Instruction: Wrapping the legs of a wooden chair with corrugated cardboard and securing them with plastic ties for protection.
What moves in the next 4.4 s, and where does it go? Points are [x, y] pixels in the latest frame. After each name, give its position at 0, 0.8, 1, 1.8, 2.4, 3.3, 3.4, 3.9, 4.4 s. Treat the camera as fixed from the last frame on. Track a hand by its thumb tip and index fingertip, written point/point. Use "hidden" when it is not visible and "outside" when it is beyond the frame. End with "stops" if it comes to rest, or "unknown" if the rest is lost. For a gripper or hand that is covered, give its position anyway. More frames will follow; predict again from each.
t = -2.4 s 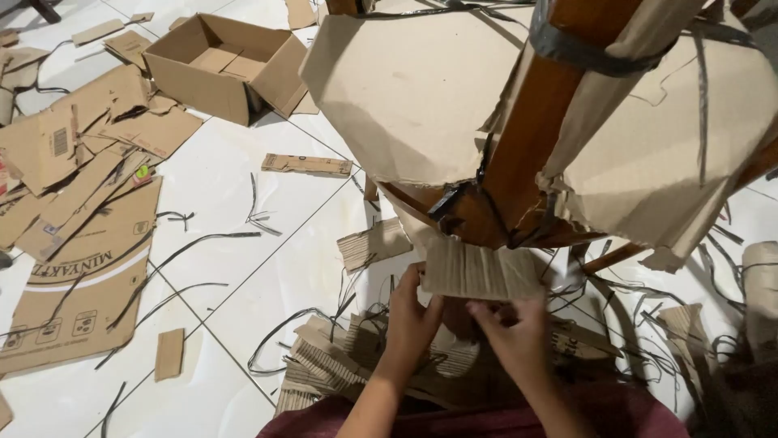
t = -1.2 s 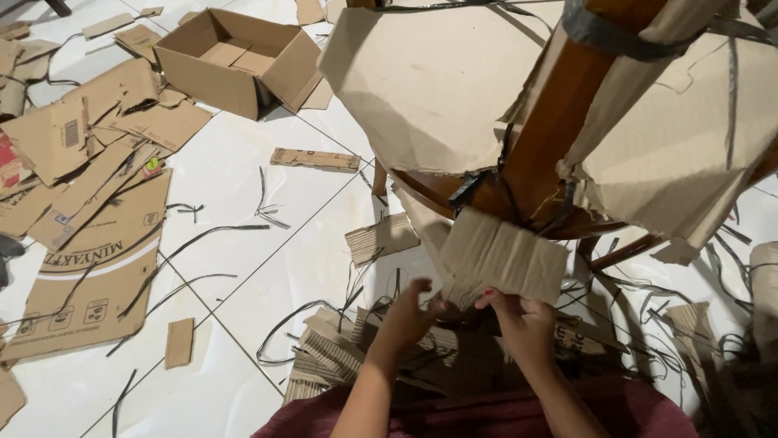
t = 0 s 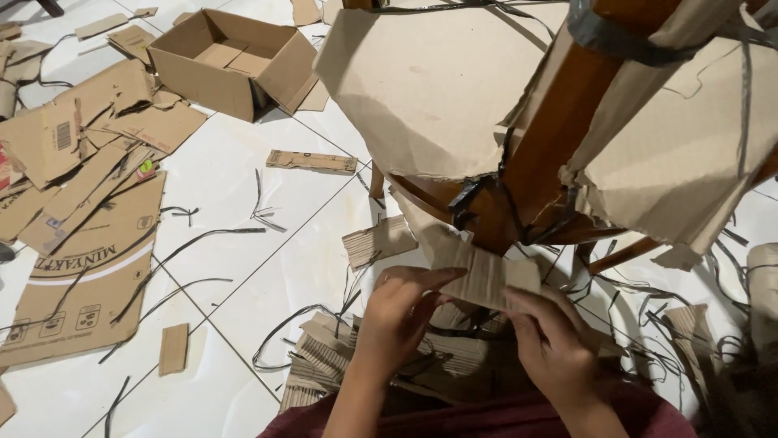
corrugated cardboard sheet: [489, 282] [492, 262] [493, 270] [467, 275] [476, 266] [489, 259] [486, 258] [478, 269] [480, 272]
black plastic tie: hidden hidden hidden [503, 310] [515, 308] [554, 262] [540, 265] [516, 249] [514, 251]
left hand: [447, 296]/[449, 272] [476, 306]/[483, 270] [472, 311]/[488, 281] [456, 328]/[471, 299] [467, 308]/[476, 279] [495, 295]/[499, 256] [505, 301]/[501, 253] [458, 258]/[447, 243] [463, 234]/[464, 235]
right hand: [515, 304]/[509, 293] [525, 271]/[551, 253] [542, 299]/[546, 290] [503, 322]/[494, 311] [541, 316]/[521, 310] [557, 276]/[563, 263] [552, 279]/[558, 274] [523, 254]/[509, 266] [525, 254]/[509, 248]

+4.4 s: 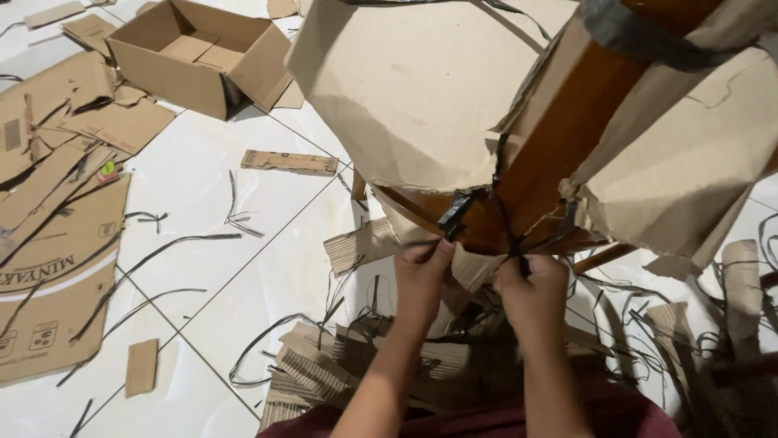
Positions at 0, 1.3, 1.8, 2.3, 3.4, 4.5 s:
corrugated cardboard sheet: [469, 280] [505, 266] [518, 271] stops
black plastic tie: [503, 258] [483, 306] [481, 309] [490, 281] [491, 275] [504, 284]
left hand: [451, 240]/[451, 241] [486, 294]/[495, 279] [486, 298]/[495, 289] [490, 308]/[496, 299] [471, 299]/[483, 300] [473, 298]/[482, 297]
right hand: [515, 261]/[499, 255] [477, 330]/[473, 332] [507, 290]/[503, 290] [508, 294]/[509, 284] [499, 286]/[512, 287] [533, 292]/[519, 301]

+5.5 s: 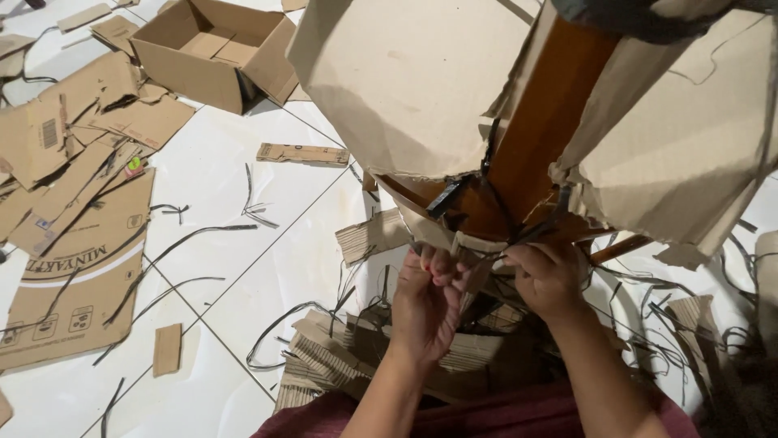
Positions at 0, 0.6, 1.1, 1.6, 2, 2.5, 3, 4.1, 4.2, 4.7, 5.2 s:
black plastic tie: [486, 254] [483, 251] [508, 252] [493, 278] [500, 264] [489, 244] [491, 239] [485, 251] [490, 250] [465, 266] [465, 266]
left hand: [436, 264]/[429, 269] [439, 255]/[444, 259] [491, 267]/[505, 263] [491, 264]/[494, 261] [490, 269]/[492, 271] [490, 269]/[476, 236] [487, 266]/[467, 242] [479, 277]/[440, 267] [468, 274]/[431, 265] [443, 341]/[433, 329] [450, 421]/[452, 418]
right hand: [520, 246]/[505, 252] [501, 246]/[496, 254] [506, 245]/[501, 248] [508, 302]/[493, 316] [509, 265]/[507, 262] [508, 262]/[494, 256] [508, 255]/[494, 249] [506, 264]/[505, 265] [525, 254]/[522, 259] [496, 340]/[498, 316] [424, 401]/[432, 401]

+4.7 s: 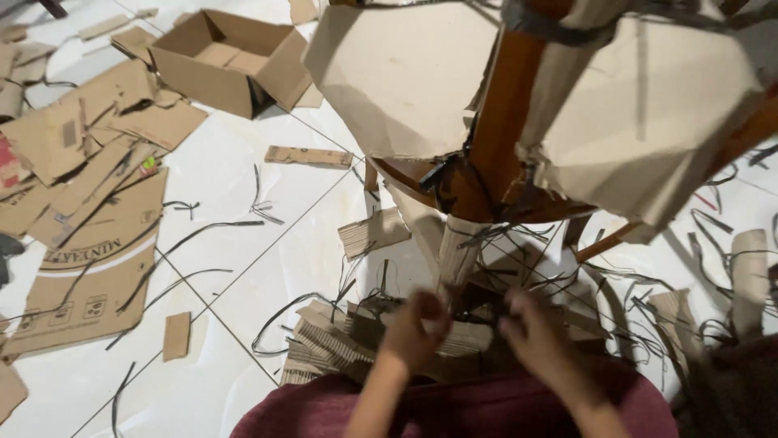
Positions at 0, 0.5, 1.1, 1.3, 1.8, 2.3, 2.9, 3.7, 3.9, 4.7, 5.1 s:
black plastic tie: hidden hidden hidden [409, 324] [459, 334] [473, 337] hidden hidden hidden hidden hidden
black plastic tie: hidden hidden hidden hidden hidden hidden [404, 315] [449, 332] [457, 346] [453, 322] [484, 312]
left hand: [450, 321]/[441, 308] [448, 397]/[450, 394] [453, 410]/[452, 407] [459, 416]/[459, 409] [465, 350]/[462, 317] [405, 314]/[418, 310] [471, 428]/[475, 402] [442, 331]/[463, 324] [446, 337]/[466, 342] [440, 343]/[437, 361] [435, 357]/[438, 327]
right hand: [503, 323]/[507, 299] [424, 376]/[432, 377] [450, 345]/[454, 355] [424, 330]/[412, 318] [480, 343]/[467, 339] [525, 345]/[517, 355] [407, 355]/[399, 335] [459, 363]/[462, 376] [468, 350]/[478, 363] [467, 319]/[461, 317] [539, 303]/[540, 280]

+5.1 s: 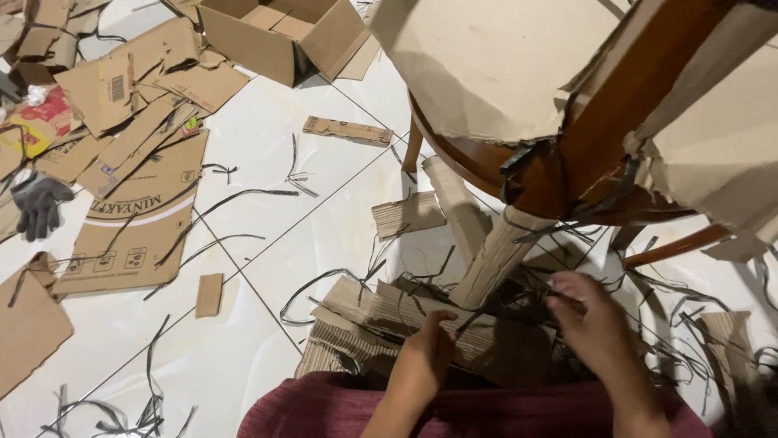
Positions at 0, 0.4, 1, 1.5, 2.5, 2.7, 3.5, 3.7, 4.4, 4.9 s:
black plastic tie: [498, 309] [482, 339] [508, 250] [458, 250] [518, 273] [510, 279] [500, 292] [498, 295] [502, 269] [497, 263]
left hand: [450, 347]/[454, 319] [465, 331]/[466, 304] [482, 224]/[493, 233] [464, 242]/[474, 269] [513, 280]/[523, 273] [499, 283]/[509, 267] [499, 296]/[509, 299] [506, 302]/[509, 301] [475, 273]/[487, 279] [452, 243]/[465, 269]
right hand: [552, 302]/[554, 281] [499, 344]/[496, 354] [544, 251]/[537, 249] [543, 259]/[540, 267] [539, 286]/[528, 274] [523, 290]/[516, 281] [505, 286]/[515, 289] [509, 282]/[512, 286] [555, 284]/[529, 285] [544, 254]/[533, 257]

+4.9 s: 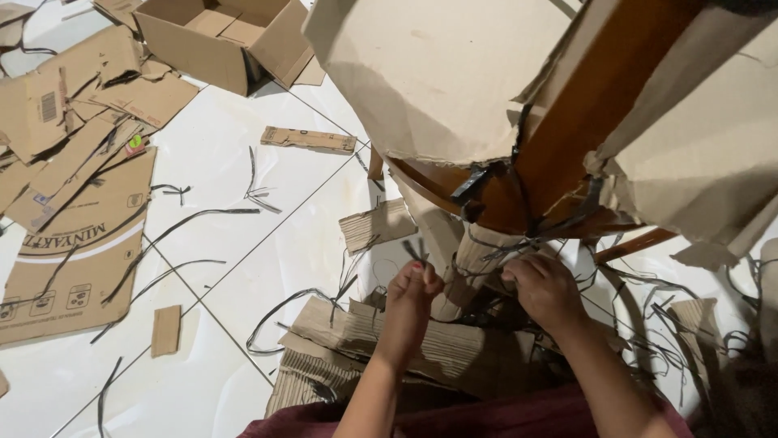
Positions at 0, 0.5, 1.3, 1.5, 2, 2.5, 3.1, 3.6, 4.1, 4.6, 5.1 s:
black plastic tie: [467, 274] [486, 280] [482, 298] [481, 304] [476, 279] [477, 276] [481, 275] [485, 278] [499, 302] [479, 313] [489, 290]
left hand: [417, 259]/[433, 285] [476, 279]/[478, 281] [475, 274]/[460, 306] [479, 279]/[482, 279] [470, 276]/[479, 274] [476, 282]/[476, 278] [469, 281]/[471, 287] [474, 279]/[476, 287] [502, 295]/[493, 297] [495, 301]/[498, 292] [477, 282]/[480, 281]
right hand: [513, 261]/[503, 264] [504, 274]/[503, 268] [484, 326]/[494, 342] [483, 350]/[502, 367] [477, 294]/[479, 288] [481, 285]/[479, 278] [527, 263]/[529, 277] [498, 279]/[507, 296] [507, 299]/[507, 318] [497, 331]/[483, 317] [507, 288]/[519, 267]

